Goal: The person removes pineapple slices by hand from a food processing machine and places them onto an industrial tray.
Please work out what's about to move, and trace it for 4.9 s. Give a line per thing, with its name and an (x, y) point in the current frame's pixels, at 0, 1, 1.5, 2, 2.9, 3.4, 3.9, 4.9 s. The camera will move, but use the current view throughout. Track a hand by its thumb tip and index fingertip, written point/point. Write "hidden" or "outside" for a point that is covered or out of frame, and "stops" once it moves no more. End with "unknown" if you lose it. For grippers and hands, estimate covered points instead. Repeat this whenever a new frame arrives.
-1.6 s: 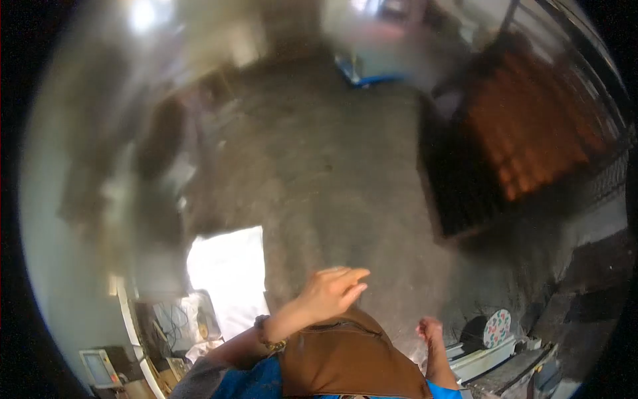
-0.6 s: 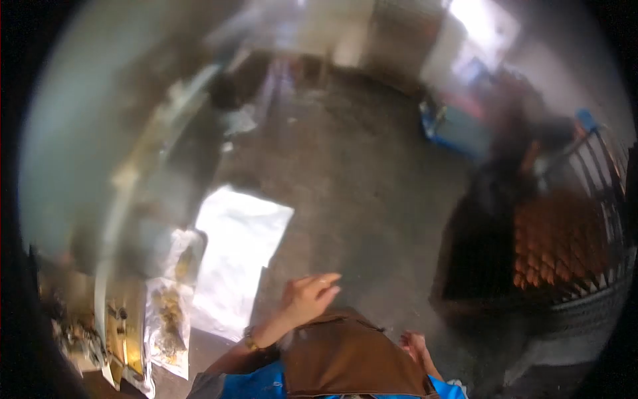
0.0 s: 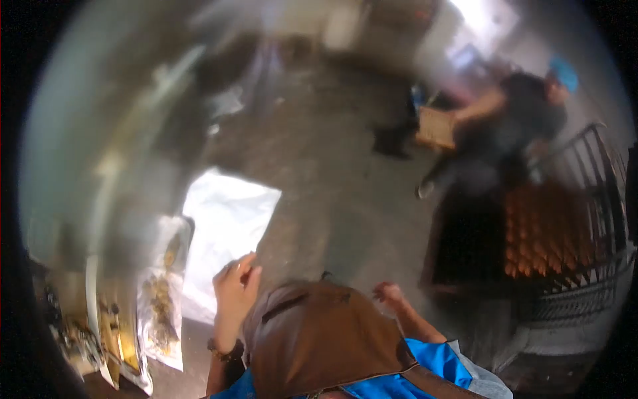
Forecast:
left hand: (257, 271)/(253, 259) (301, 306)/(291, 294) (263, 322)/(257, 312) (250, 262)/(246, 251) (258, 93)/(258, 85) (287, 58)/(290, 53) (316, 33)/(319, 30) (317, 24)/(322, 23)
right hand: (379, 285)/(377, 286) (369, 250)/(368, 250) (372, 279)/(371, 279) (372, 282)/(371, 286) (334, 148)/(333, 153) (342, 140)/(341, 145) (354, 98)/(352, 101) (296, 129)/(296, 128)

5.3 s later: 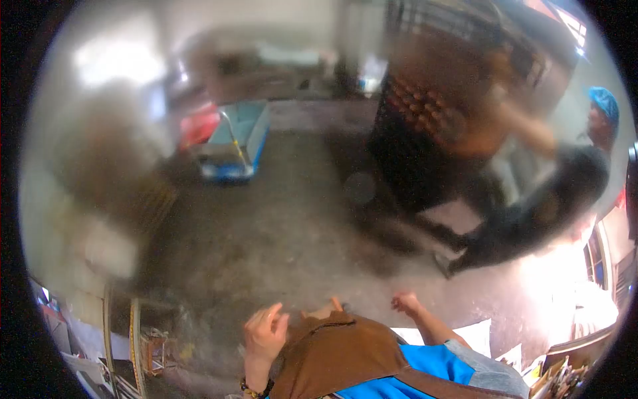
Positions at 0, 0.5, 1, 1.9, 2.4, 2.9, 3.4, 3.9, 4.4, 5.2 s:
left hand: (287, 317)/(281, 307) (289, 309)/(284, 299) (293, 307)/(289, 296) (308, 303)/(307, 292) (305, 305)/(303, 293) (306, 302)/(305, 291) (309, 301)/(308, 289) (309, 298)/(306, 288) (283, 307)/(278, 298) (271, 313)/(265, 309)
right hand: (394, 296)/(394, 297) (398, 299)/(397, 301) (400, 310)/(397, 311) (404, 314)/(402, 314) (402, 315)/(401, 316) (404, 316)/(402, 317) (402, 317)/(401, 318) (402, 312)/(401, 315) (392, 300)/(392, 303) (378, 288)/(380, 288)

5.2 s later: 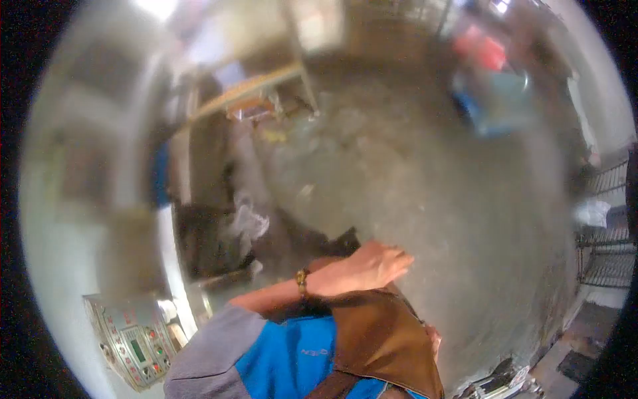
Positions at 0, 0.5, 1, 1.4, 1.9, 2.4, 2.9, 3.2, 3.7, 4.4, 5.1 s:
wooden stool with solid orange-brown top: (251, 108) (251, 108) (251, 108) (251, 108) (251, 108) (248, 105) (240, 112) (232, 124) (233, 168) (245, 237) (241, 252)
left hand: (404, 271)/(406, 262) (379, 263)/(383, 252) (249, 207)/(250, 196) (196, 194)/(193, 189) (214, 176)/(208, 175) (232, 148)/(226, 149) (222, 145)/(219, 148) (216, 146)/(213, 149) (206, 183)/(200, 189) (270, 326)/(263, 337) (360, 364)/(357, 378)
right hand: (427, 327)/(426, 328) (444, 290)/(443, 292) (402, 241)/(404, 243) (325, 145)/(328, 148) (270, 106)/(277, 108) (262, 93)/(263, 97) (251, 103)/(255, 106) (238, 111)/(243, 114) (237, 154)/(243, 154) (235, 220)/(235, 220) (223, 241)/(232, 242)

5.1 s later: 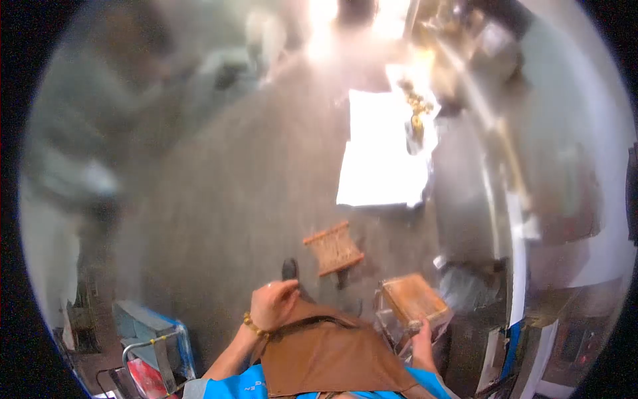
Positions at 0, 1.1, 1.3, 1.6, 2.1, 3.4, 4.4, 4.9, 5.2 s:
small folding stool with woven seat: (334, 249) (334, 249) (334, 249) (334, 249) (334, 249) (318, 204) (204, 159) hidden hidden
wooden stool with solid orange-brown top: (414, 304) (401, 229) (407, 219) (403, 202) (389, 184) (378, 191) (374, 168) (376, 170) (370, 174)
left hand: (295, 293)/(297, 285) (277, 198)/(279, 192) (300, 202)/(302, 197) (303, 188)/(304, 184) (302, 188)/(300, 185) (313, 200)/(310, 195) (203, 149)/(198, 144) unknown
right hand: (422, 319)/(417, 316) (403, 234)/(407, 238) (407, 224)/(414, 228) (406, 203)/(411, 207) (390, 179)/(395, 183) (378, 187)/(381, 190) (382, 161)/(382, 169) (375, 161)/(378, 173) (368, 159)/(371, 171)

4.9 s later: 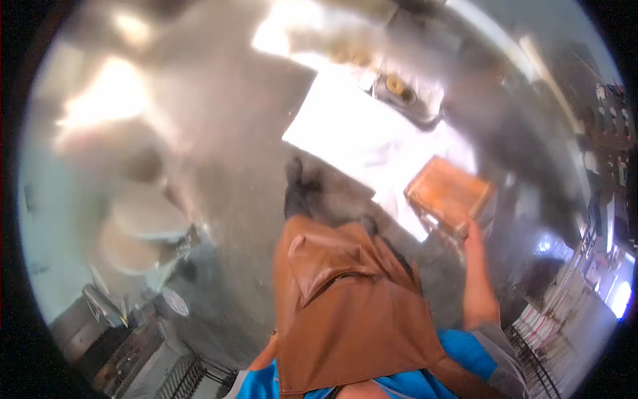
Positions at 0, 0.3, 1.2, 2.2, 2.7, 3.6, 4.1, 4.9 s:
wooden stool with solid orange-brown top: (449, 197) (445, 203) (407, 164) (407, 148) (409, 148) (406, 166) (412, 167) (412, 167)
right hand: (464, 219)/(466, 219) (455, 220)/(458, 221) (385, 153)/(397, 163) (397, 127)/(409, 133) (409, 122)/(420, 130) (369, 150)/(383, 151) (360, 179)/(366, 180) (309, 189)/(313, 184)

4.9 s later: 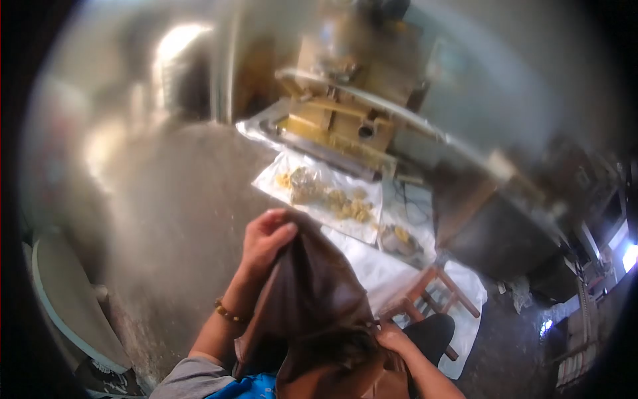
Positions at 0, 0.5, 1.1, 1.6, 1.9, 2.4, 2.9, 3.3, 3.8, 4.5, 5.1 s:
wooden stool with solid orange-brown top: (435, 304) (435, 304) (435, 304) (435, 304) (428, 298) (414, 290) (400, 296) stops
small metal tray with pineapple slices: (402, 240) (402, 240) (402, 240) (402, 240) (402, 240) (402, 240) (402, 240) (402, 240) (399, 239) (394, 244) (421, 226)
left hand: (294, 229)/(297, 216) (319, 267)/(320, 255) (351, 295)/(348, 284) (372, 242)/(372, 234) (383, 243)/(382, 238) (386, 249)/(383, 246) (392, 227)/(385, 227) (392, 218)/(383, 225) (391, 222)/(386, 229) (377, 238)/(372, 237) (406, 208)/(399, 209)
right hand: (376, 328)/(377, 324) (494, 292)/(502, 278) (465, 349)/(467, 345) (444, 303)/(445, 307) (439, 300)/(441, 306) (426, 285)/(429, 289) (434, 272)/(436, 278) (425, 243)/(427, 243) (413, 247)/(413, 247) (409, 247)/(408, 247) (436, 228)/(434, 229)

